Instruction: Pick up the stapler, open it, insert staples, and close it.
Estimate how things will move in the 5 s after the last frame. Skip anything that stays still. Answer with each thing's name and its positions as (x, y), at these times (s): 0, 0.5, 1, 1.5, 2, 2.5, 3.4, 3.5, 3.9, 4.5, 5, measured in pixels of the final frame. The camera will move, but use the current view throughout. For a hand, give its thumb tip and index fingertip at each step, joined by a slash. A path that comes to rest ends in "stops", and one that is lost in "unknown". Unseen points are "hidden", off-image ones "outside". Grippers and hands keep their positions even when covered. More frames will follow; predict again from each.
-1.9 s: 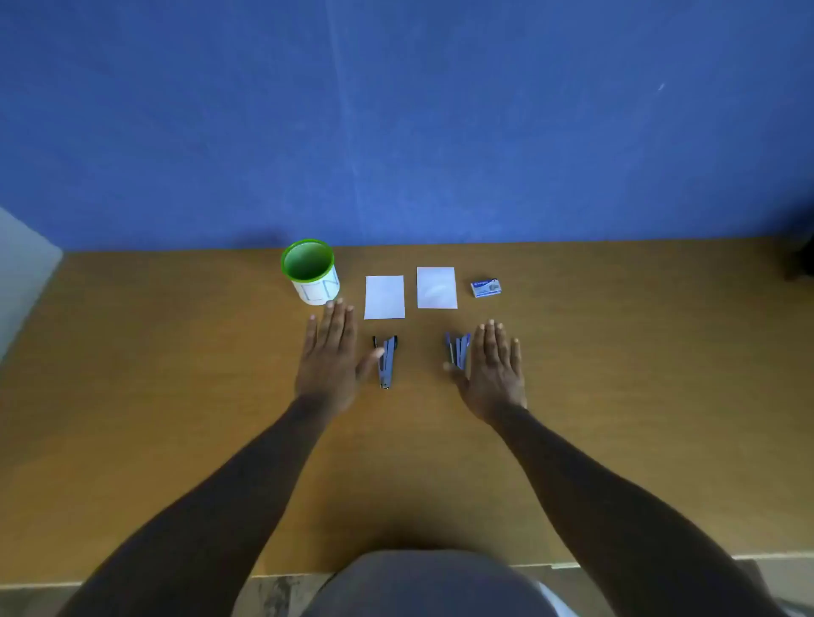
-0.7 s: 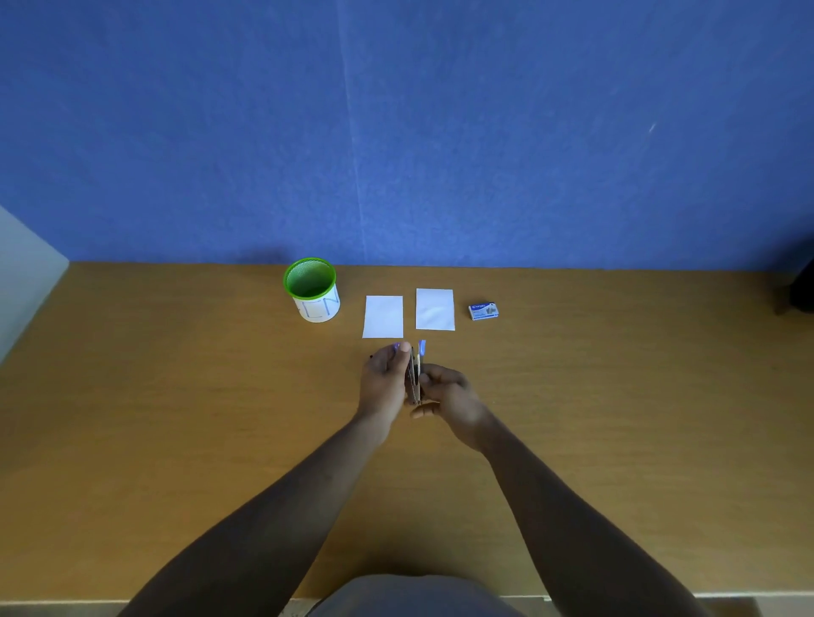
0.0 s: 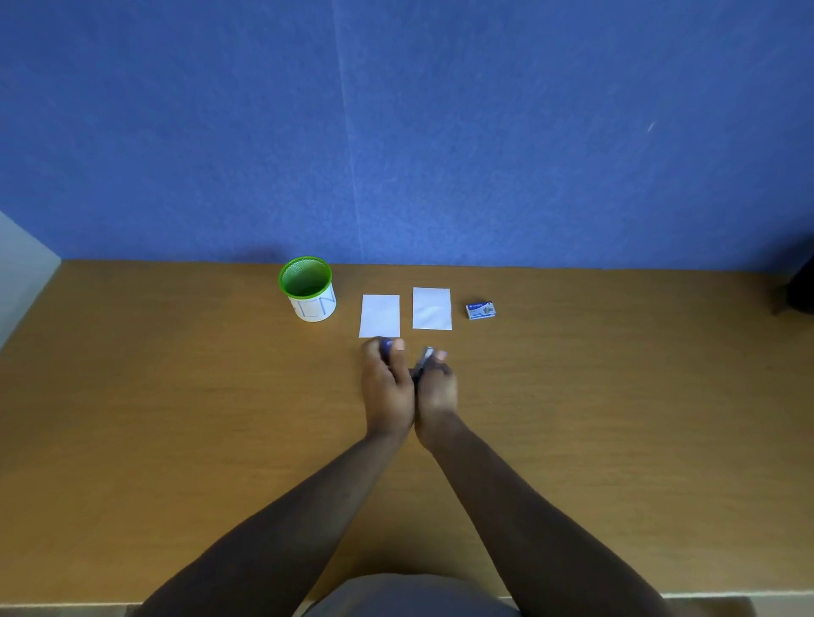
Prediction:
blue-tipped metal stapler: (415, 368) (444, 368) (448, 383) (446, 398) (457, 396) (456, 397) (449, 395) (447, 394) (447, 396) (436, 392) (394, 332)
left hand: (398, 340)/(397, 347) (447, 383)/(428, 369) (465, 435)/(449, 409) (441, 358)/(441, 350) (446, 347)/(446, 348) (440, 367)/(448, 368) (439, 346)/(439, 335) (439, 347)/(438, 334) (441, 361)/(438, 353) (415, 351)/(419, 339) (392, 344)/(411, 341)
right hand: (436, 354)/(402, 369) (451, 354)/(437, 358) (454, 349)/(430, 344) (444, 358)/(424, 358) (451, 357)/(434, 359) (449, 365)/(431, 362) (442, 357)/(428, 358) (441, 358)/(425, 356) (444, 356)/(421, 351) (432, 356)/(413, 353) (407, 345)/(398, 332)

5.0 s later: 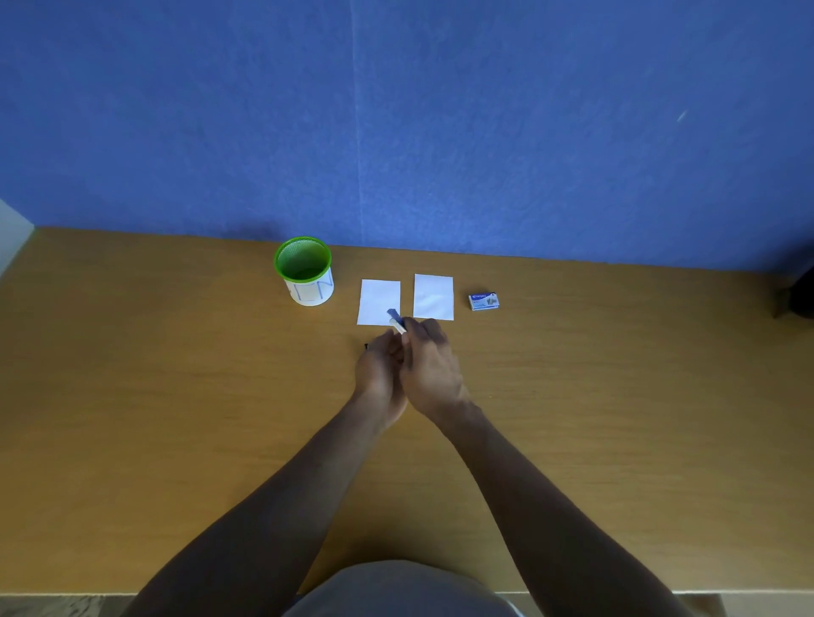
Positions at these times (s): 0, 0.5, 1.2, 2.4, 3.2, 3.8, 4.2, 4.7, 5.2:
blue-tipped metal stapler: (398, 323) (427, 372) (430, 378) stops
small blue and white staple box: (483, 302) (483, 302) (483, 302) (483, 302) (482, 300) (466, 331) (448, 346) (445, 353) (456, 356)
left hand: (394, 335)/(416, 334) (385, 335)/(411, 334) (307, 249)/(303, 231) (437, 363)/(441, 359) (432, 372)/(431, 368) (441, 351)/(436, 320) (439, 355)/(438, 327) (435, 365)/(433, 334) (431, 369)/(432, 340)
right hand: (411, 337)/(401, 324) (430, 333)/(416, 343) (432, 346)/(413, 341) (452, 345)/(425, 353) (489, 316)/(492, 288) (479, 345)/(473, 320) (455, 358)/(459, 338) (453, 356)/(457, 357) (469, 357)/(472, 358)

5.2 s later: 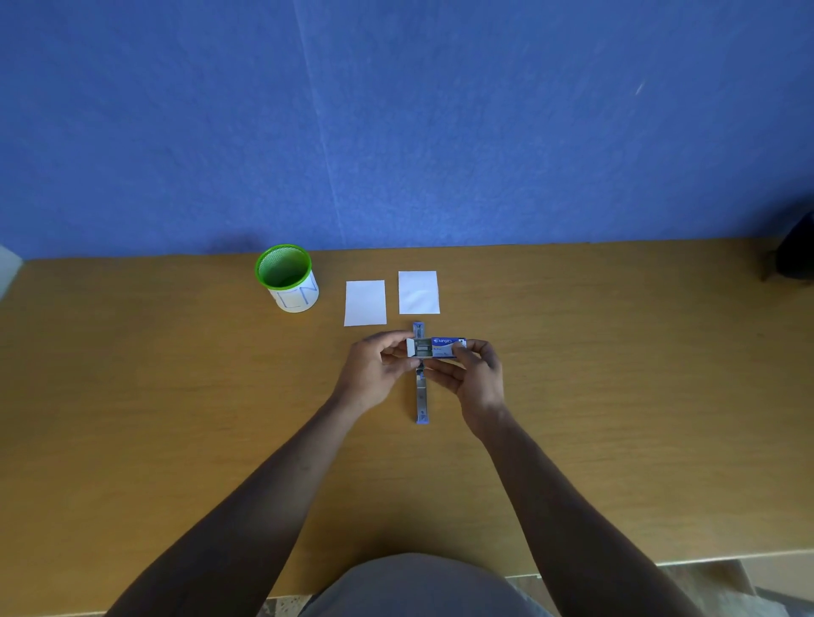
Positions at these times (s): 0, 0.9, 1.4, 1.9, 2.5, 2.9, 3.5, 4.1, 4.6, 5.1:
small blue and white staple box: (440, 347) (447, 347) (449, 351) (472, 356) (463, 349) (455, 348) (449, 348) (460, 340) (479, 303) (479, 283)
left hand: (416, 362)/(415, 334) (422, 349)/(424, 348) (408, 332)/(408, 332) (404, 356)/(401, 356) (416, 344)/(415, 334) (429, 345)/(428, 337) (435, 347)/(435, 339) (428, 335)/(427, 336) (421, 363)/(425, 349) (422, 359)/(423, 359)
right hand: (453, 346)/(456, 347) (442, 345)/(456, 343) (449, 346)/(463, 348) (473, 351)/(488, 353) (464, 345)/(478, 345) (454, 343)/(472, 337) (438, 349)/(445, 337) (447, 351)/(459, 336) (467, 311)/(482, 294) (471, 291)/(490, 266)

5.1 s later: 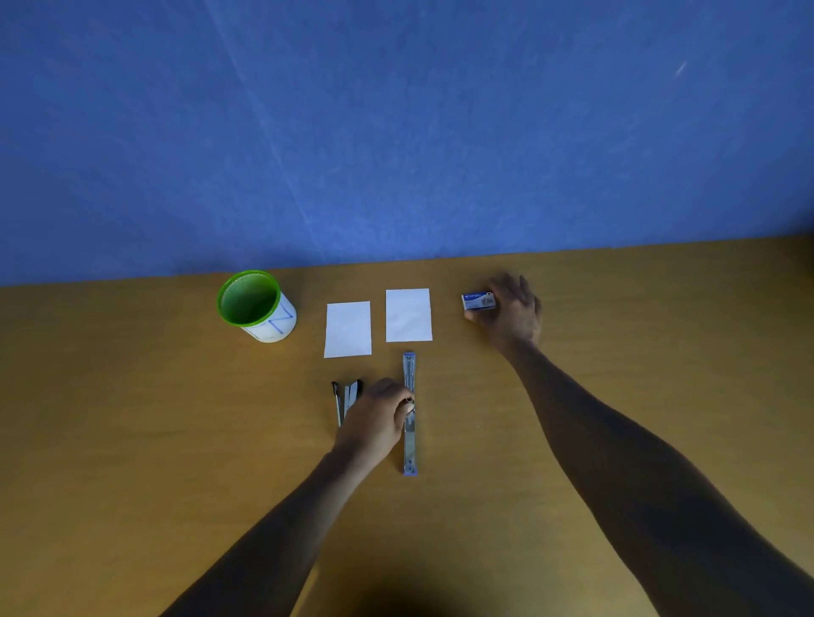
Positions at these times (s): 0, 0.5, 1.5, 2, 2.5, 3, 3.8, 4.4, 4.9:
blue-tipped metal stapler: (410, 412) (416, 419) (433, 443) stops
left hand: (409, 401)/(411, 399) (413, 411)/(414, 407) (381, 412)/(389, 404) (385, 413)/(391, 412) (415, 405)/(419, 404) (419, 407)/(425, 406) (411, 386)/(398, 363) (430, 429)/(432, 422) (419, 406)/(419, 404)
right hand: (469, 312)/(491, 281) (454, 361)/(454, 359) (432, 423)/(422, 430) (430, 423)/(419, 431) (423, 422)/(407, 427) (426, 420)/(408, 425) (423, 427)/(406, 426) (427, 430)/(410, 428) (425, 422)/(406, 425)

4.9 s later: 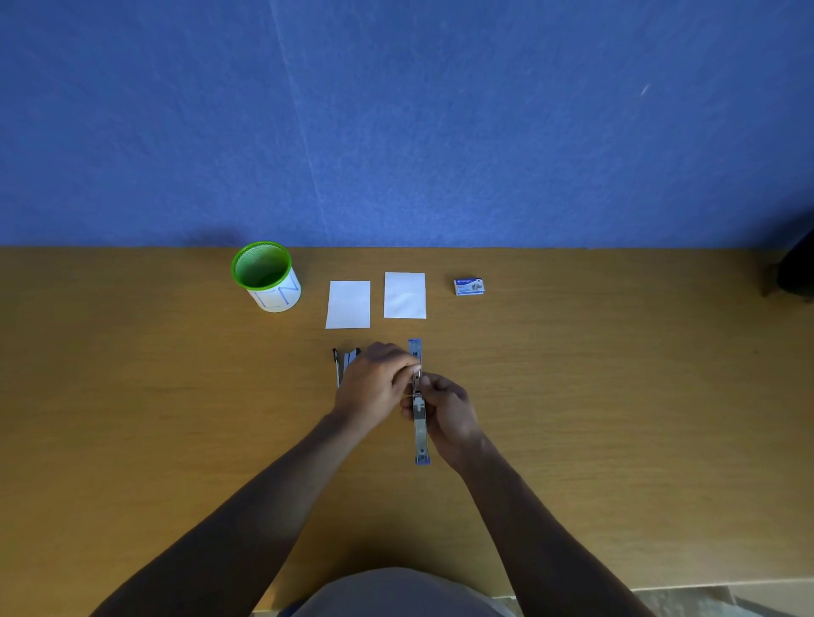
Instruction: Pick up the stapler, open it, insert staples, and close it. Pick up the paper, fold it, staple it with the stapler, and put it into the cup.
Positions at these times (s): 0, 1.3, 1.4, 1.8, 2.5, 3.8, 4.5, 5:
blue-tipped metal stapler: (420, 403) (406, 377) (408, 378) (413, 382) (413, 390) (414, 368) (413, 379) (413, 379)
left hand: (415, 366)/(415, 365) (408, 369)/(405, 352) (409, 372)/(409, 353) (410, 355)/(427, 358) (417, 360)/(419, 366) (409, 350)/(398, 344) (397, 312)/(387, 300) (400, 314)/(397, 265)
right hand: (420, 382)/(403, 384) (413, 374)/(404, 375) (407, 381)/(407, 373) (398, 387)/(414, 349) (406, 384)/(410, 363) (406, 362)/(419, 353) (417, 325)/(425, 321) (418, 313)/(421, 300)

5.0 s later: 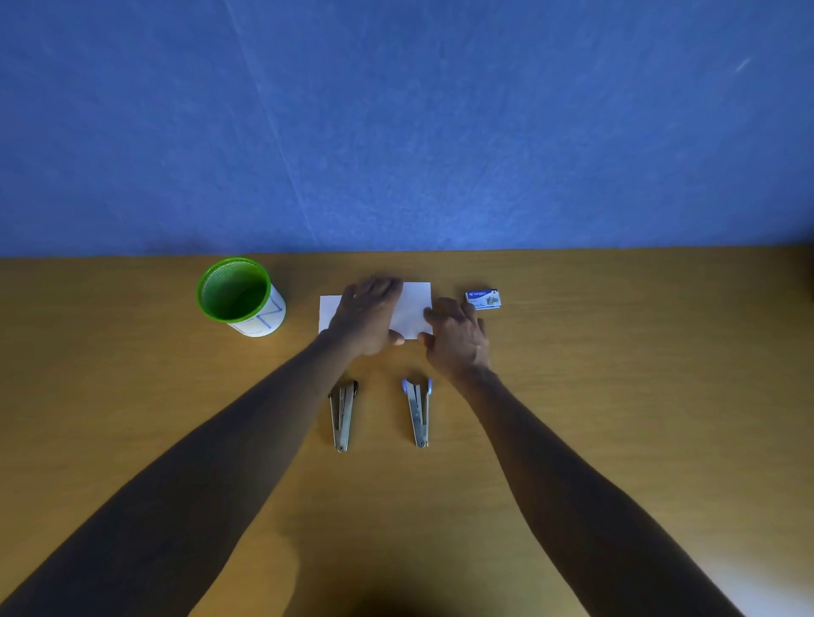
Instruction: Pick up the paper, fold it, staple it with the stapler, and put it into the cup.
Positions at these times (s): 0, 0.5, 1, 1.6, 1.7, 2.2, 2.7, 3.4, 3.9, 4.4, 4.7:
small white paper sheet: (411, 310) (412, 310) (424, 335) (427, 383) (426, 384) (422, 393) (421, 394) (421, 399) (414, 401) (383, 384) (377, 383)
left hand: (403, 336)/(398, 276) (411, 323)/(406, 282) (418, 338)/(406, 308) (391, 371)/(419, 366) (384, 371)/(417, 366) (387, 383)/(414, 367) (406, 382)/(407, 388) (402, 380)/(404, 397) (395, 386)/(394, 398) (359, 373)/(363, 387) (354, 374)/(357, 386)
right hand: (424, 336)/(427, 318) (424, 334)/(433, 301) (436, 338)/(437, 327) (454, 382)/(436, 374) (455, 379)/(438, 375) (434, 387)/(435, 373) (433, 387)/(435, 371) (432, 384)/(432, 378) (439, 384)/(429, 380) (425, 390)/(447, 380) (409, 413)/(432, 388)

